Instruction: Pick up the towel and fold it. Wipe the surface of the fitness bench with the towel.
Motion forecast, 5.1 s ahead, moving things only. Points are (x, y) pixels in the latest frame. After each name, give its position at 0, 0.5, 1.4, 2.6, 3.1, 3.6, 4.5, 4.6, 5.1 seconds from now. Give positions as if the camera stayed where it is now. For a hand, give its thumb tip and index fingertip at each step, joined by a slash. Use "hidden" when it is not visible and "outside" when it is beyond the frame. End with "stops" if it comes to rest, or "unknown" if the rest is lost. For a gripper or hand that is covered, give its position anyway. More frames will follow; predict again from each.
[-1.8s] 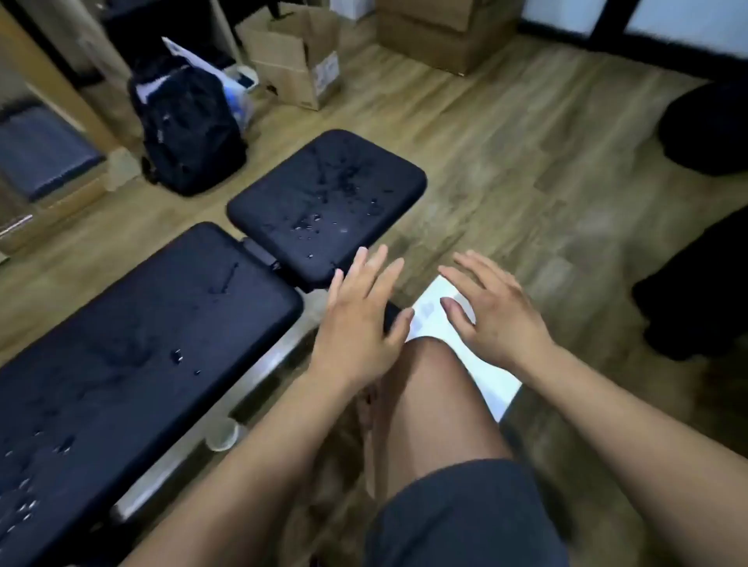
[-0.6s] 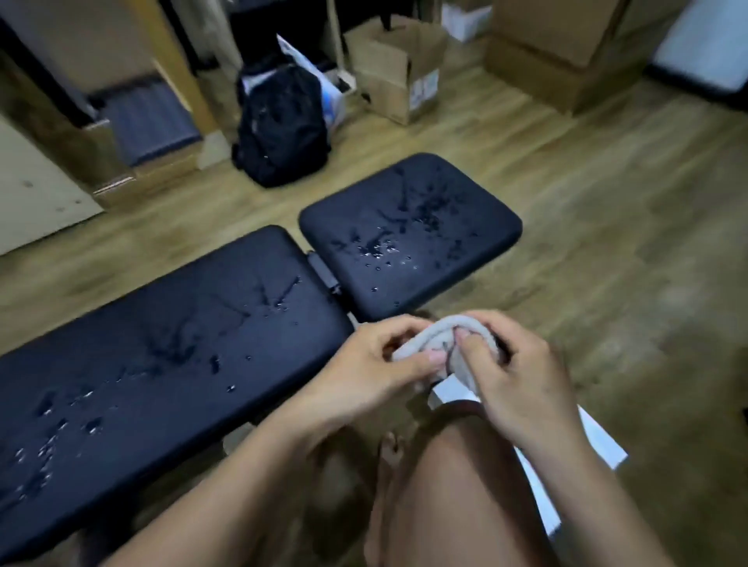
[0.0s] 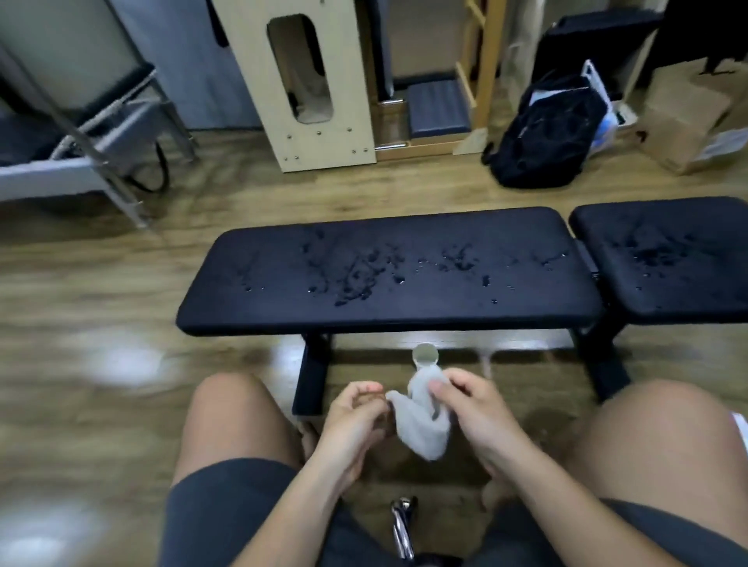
small white towel: (423, 419) (366, 398) (261, 308) (183, 300) (197, 332) (205, 330) (192, 311) (193, 314) (203, 298)
left hand: (389, 408)/(386, 396) (352, 386)/(354, 385) (234, 295)/(245, 296) (135, 270)/(156, 264) (179, 292)/(205, 307) (202, 339)/(199, 308) (182, 292)/(173, 277) (186, 303)/(178, 284) (202, 305)/(194, 286)
right hand: (429, 386)/(426, 398) (357, 382)/(354, 383) (281, 305)/(274, 294) (242, 324)/(250, 301) (199, 318)/(202, 312) (196, 318)/(212, 280) (261, 304)/(278, 311) (258, 310)/(276, 316) (258, 326)/(276, 327)

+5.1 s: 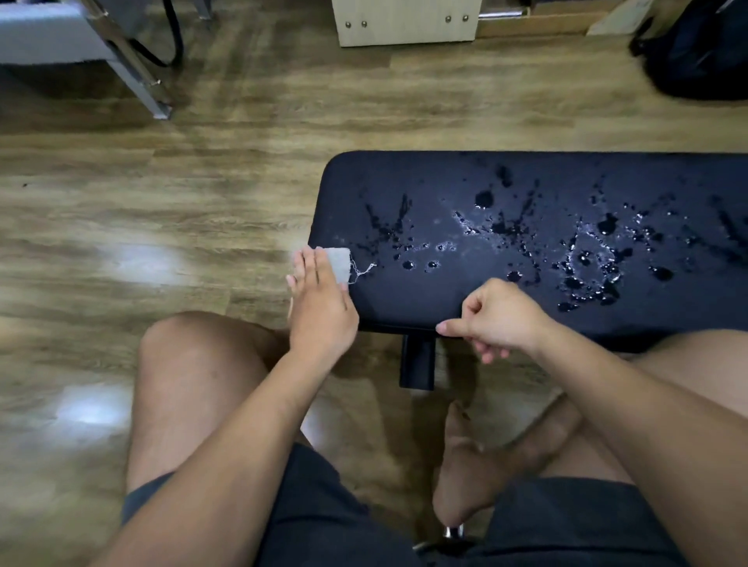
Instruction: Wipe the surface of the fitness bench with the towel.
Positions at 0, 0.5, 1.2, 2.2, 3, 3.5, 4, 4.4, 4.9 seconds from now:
small white towel: (334, 271) (421, 278) (448, 281) (316, 284) (342, 172) (342, 267) (354, 171) (350, 169) (351, 271)
left hand: (336, 283)/(318, 250) (424, 298)/(425, 264) (449, 311)/(454, 294) (311, 290)/(316, 278) (332, 186)/(338, 178) (338, 288)/(352, 266) (336, 175)/(346, 171) (342, 182)/(345, 182) (352, 298)/(354, 276)
right hand: (436, 330)/(470, 336) (437, 328)/(468, 330) (458, 326)/(472, 330) (437, 329)/(469, 330) (437, 327)/(466, 332) (436, 323)/(468, 331) stops

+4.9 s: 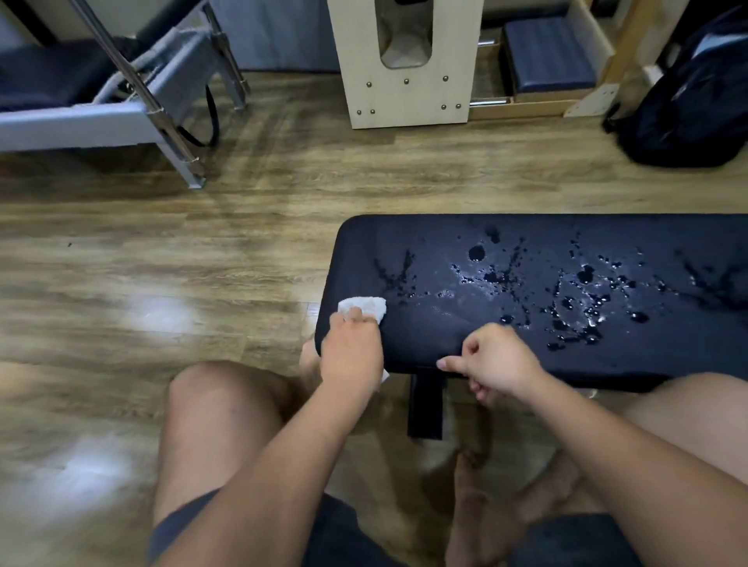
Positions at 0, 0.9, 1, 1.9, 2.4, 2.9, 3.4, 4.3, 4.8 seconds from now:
small white towel: (362, 316) (439, 362) (483, 359) (498, 359) (430, 360) (430, 256) (403, 339) (382, 332) (386, 234)
left hand: (363, 340)/(364, 321) (433, 388)/(448, 351) (465, 399)/(479, 353) (384, 361)/(386, 330) (371, 342)/(373, 316) (368, 288)/(356, 268) (362, 286)/(357, 269) (359, 288)/(349, 267) (363, 288)/(355, 273)
right hand: (440, 360)/(473, 371) (442, 408)/(454, 339) (470, 403)/(477, 338) (504, 389)/(495, 348) (430, 356)/(427, 331) (430, 239)/(420, 224) (405, 343)/(393, 315) (401, 340)/(369, 332) (405, 256)/(381, 233)

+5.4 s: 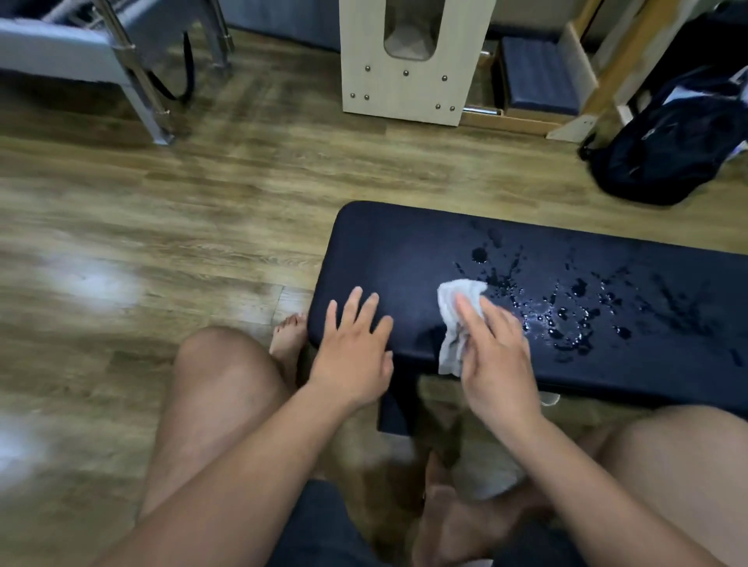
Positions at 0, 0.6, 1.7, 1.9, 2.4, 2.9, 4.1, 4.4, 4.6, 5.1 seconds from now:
small white towel: (458, 319) (448, 286) (432, 325) (385, 313) (404, 293) (340, 271) (349, 220) (460, 215) (411, 220) (457, 215)
left hand: (391, 349)/(388, 316) (383, 363)/(381, 318) (388, 352)/(379, 319) (364, 325)/(353, 305) (369, 302)/(353, 289) (368, 292)/(341, 274) (396, 338)/(355, 276) (394, 343)/(361, 285) stops
right hand: (470, 347)/(459, 296) (450, 334)/(433, 289) (441, 383)/(419, 352) (395, 372)/(367, 334) (421, 345)/(409, 310) (350, 327)/(332, 287) (357, 243)/(348, 220) (460, 232)/(460, 214) (396, 245)/(397, 230) (454, 233)/(449, 213)

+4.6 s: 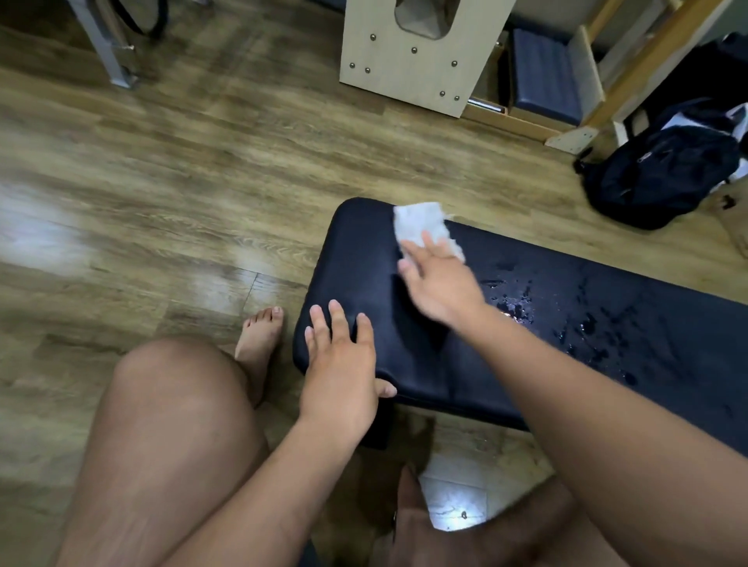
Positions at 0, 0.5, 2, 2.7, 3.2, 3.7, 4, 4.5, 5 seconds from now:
small white towel: (423, 230) (471, 229) (482, 237) (453, 252) (427, 335) (409, 318) (444, 289) (451, 382) (454, 223)
left hand: (393, 372)/(359, 302) (395, 373)/(360, 303) (398, 379)/(351, 324) (399, 378)/(356, 327) (407, 367)/(390, 306) (394, 351)/(380, 297) (393, 359)/(377, 308) (392, 358)/(370, 312) (381, 356)/(360, 312)
right hand: (404, 259)/(404, 238) (466, 249)/(462, 224) (482, 261)/(473, 246) (450, 271)/(444, 246) (431, 386)/(418, 345) (407, 387)/(398, 346) (434, 322)/(435, 291) (415, 430)/(433, 381) (419, 239)/(438, 222)

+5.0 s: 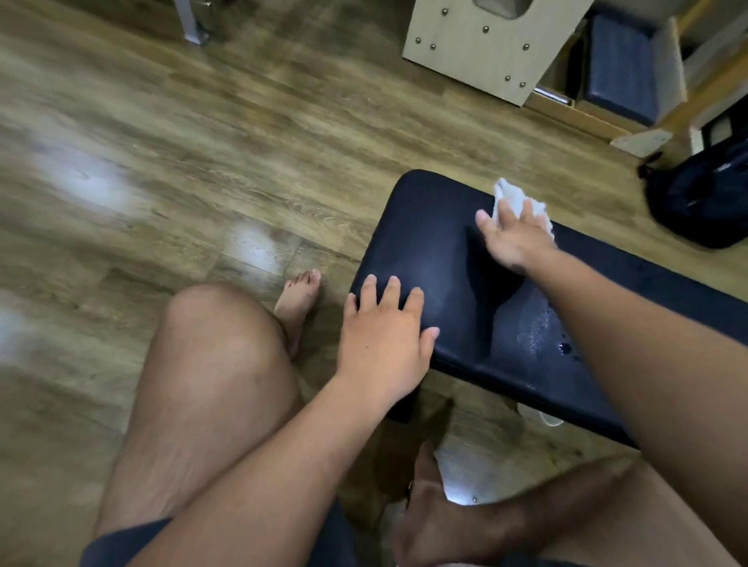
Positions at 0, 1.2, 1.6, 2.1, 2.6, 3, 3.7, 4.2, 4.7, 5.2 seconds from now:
small white towel: (517, 206) (464, 313) (470, 191) (513, 333) (493, 328) (517, 286) (471, 334) (494, 197) (462, 294) (352, 238)
left hand: (433, 323)/(415, 279) (440, 341)/(427, 290) (440, 287)/(417, 259) (469, 308)/(442, 283) (454, 327)/(430, 302) (448, 338)/(431, 301) (439, 328)/(427, 296) (430, 335)/(419, 302) (433, 338)/(419, 300) (418, 339)/(414, 302)
right hand: (479, 217)/(498, 203) (458, 361)/(445, 326) (447, 200)/(447, 189) (490, 377)/(485, 335) (481, 376)/(480, 332) (487, 315)/(496, 287) (442, 393)/(442, 342) (466, 211)/(477, 195) (442, 327)/(438, 291) (345, 233)/(348, 256)

